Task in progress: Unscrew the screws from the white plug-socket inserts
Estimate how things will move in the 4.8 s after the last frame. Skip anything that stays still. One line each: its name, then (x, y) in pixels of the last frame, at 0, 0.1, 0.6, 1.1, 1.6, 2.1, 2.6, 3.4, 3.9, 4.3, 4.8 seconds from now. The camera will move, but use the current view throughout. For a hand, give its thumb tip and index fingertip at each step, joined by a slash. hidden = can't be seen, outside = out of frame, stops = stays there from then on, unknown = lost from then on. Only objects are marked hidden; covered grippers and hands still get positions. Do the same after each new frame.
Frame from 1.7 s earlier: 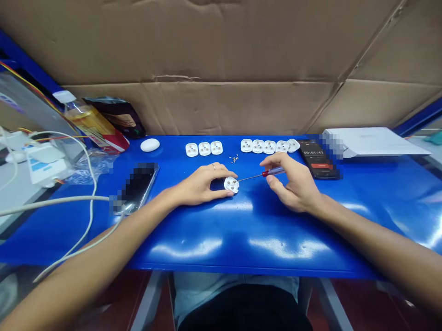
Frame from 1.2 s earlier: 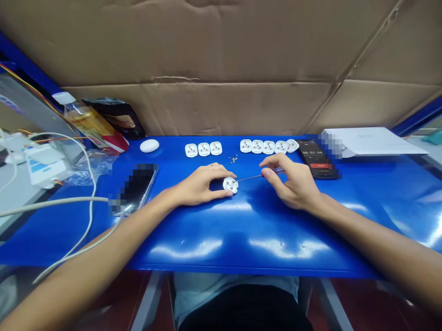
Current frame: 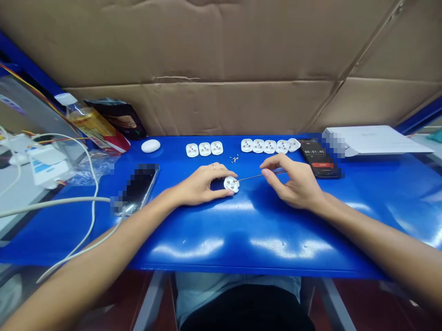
red-handled screwdriver: (262, 175) (263, 175) (262, 159) (267, 159) (266, 158) (264, 179) stops
left hand: (235, 194)/(240, 178) (235, 194)/(240, 178) (238, 184)/(242, 170) (240, 182)/(245, 171) (233, 166)/(244, 160) (237, 197)/(240, 177) (237, 195)/(239, 179) (238, 194)/(238, 183) stops
right hand: (264, 172)/(262, 170) (265, 172)/(263, 170) (267, 161)/(261, 160) (273, 157)/(266, 159) (273, 157)/(266, 159) (268, 175)/(263, 177) (265, 179)/(259, 182) (261, 180)/(256, 178) (261, 179)/(259, 179) (261, 175)/(261, 174) (265, 177)/(261, 174)

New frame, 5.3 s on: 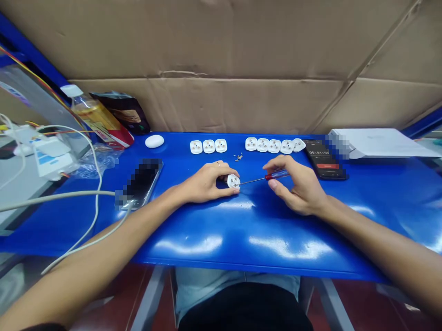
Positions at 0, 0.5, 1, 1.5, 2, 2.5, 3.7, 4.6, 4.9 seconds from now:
red-handled screwdriver: (266, 177) (266, 179) (266, 179) (267, 181) (267, 160) (268, 158) (271, 157) (268, 160) (269, 163)
white plug-socket insert: (233, 182) (233, 182) (233, 183) (233, 183) (234, 183) (235, 184) (234, 142) stops
left hand: (241, 193)/(240, 182) (241, 193)/(241, 182) (241, 192)/(240, 182) (241, 192)/(240, 182) (241, 183)/(243, 165) (241, 172)/(248, 161) (232, 140)/(235, 141) (254, 143)/(253, 141) (248, 149)/(246, 149)
right hand: (269, 180)/(265, 173) (269, 177)/(266, 176) (270, 179)/(266, 177) (270, 183)/(264, 181) (272, 162)/(266, 159) (273, 159)/(264, 158) (278, 158)/(268, 157) (275, 159)/(265, 160) (273, 161)/(266, 160)

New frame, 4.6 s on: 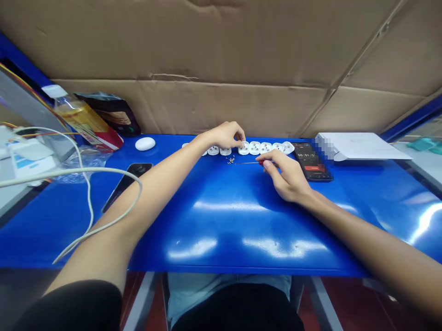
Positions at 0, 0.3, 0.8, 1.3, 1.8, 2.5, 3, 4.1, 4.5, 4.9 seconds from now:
red-handled screwdriver: (258, 163) (259, 166) (256, 174) (254, 177) stops
white plug-socket insert: (243, 148) (237, 153) (223, 187) (224, 184) stops
left hand: (245, 146)/(245, 144) (240, 153)/(237, 152) (223, 194)/(228, 173) (226, 194)/(231, 180) (229, 193)/(230, 186) (232, 191)/(228, 189) (232, 193)/(230, 188) stops
right hand: (265, 163)/(256, 163) (263, 164)/(257, 163) (259, 172)/(256, 171) (257, 179)/(253, 177) (258, 177)/(254, 176) (257, 174)/(256, 172) (259, 176)/(258, 171) (260, 173)/(257, 171) (262, 173)/(257, 171) (262, 177)/(257, 173)

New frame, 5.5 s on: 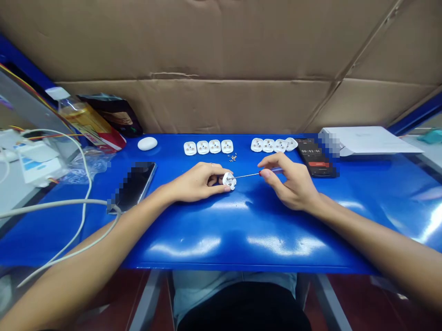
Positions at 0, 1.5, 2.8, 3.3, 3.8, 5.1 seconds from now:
red-handled screwdriver: (259, 173) (261, 158) (260, 171) stops
left hand: (234, 190)/(233, 185) (240, 182)/(240, 165) (233, 191)/(235, 176) stops
right hand: (262, 173)/(260, 169) (264, 157)/(261, 157) (264, 163)/(262, 170) (263, 169)/(259, 168) (262, 171)/(258, 167) (262, 175)/(258, 170)

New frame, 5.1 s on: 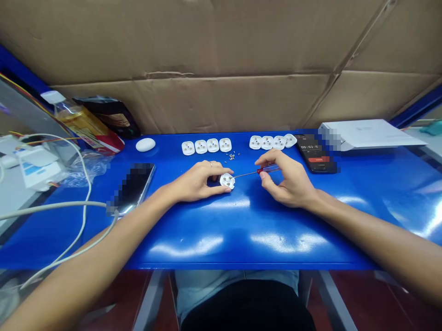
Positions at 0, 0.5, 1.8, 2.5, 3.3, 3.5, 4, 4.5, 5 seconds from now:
red-handled screwdriver: (258, 171) (259, 170) (258, 171) (257, 171) (259, 159) (261, 156) (257, 173) (253, 179) (253, 179)
left hand: (232, 191)/(235, 176) (232, 191)/(235, 176) (232, 191)/(235, 175) (231, 190)/(235, 175) (233, 178)/(239, 164) (233, 175)/(239, 162) (232, 198)/(233, 178) (232, 194)/(233, 181) (234, 194)/(231, 184)
right hand: (261, 173)/(256, 168) (259, 172)/(257, 165) (259, 170)/(257, 162) (259, 170)/(256, 165) (265, 157)/(257, 157) (268, 154)/(259, 156) (258, 171)/(260, 173) (254, 181)/(254, 182) (254, 178)/(249, 176)

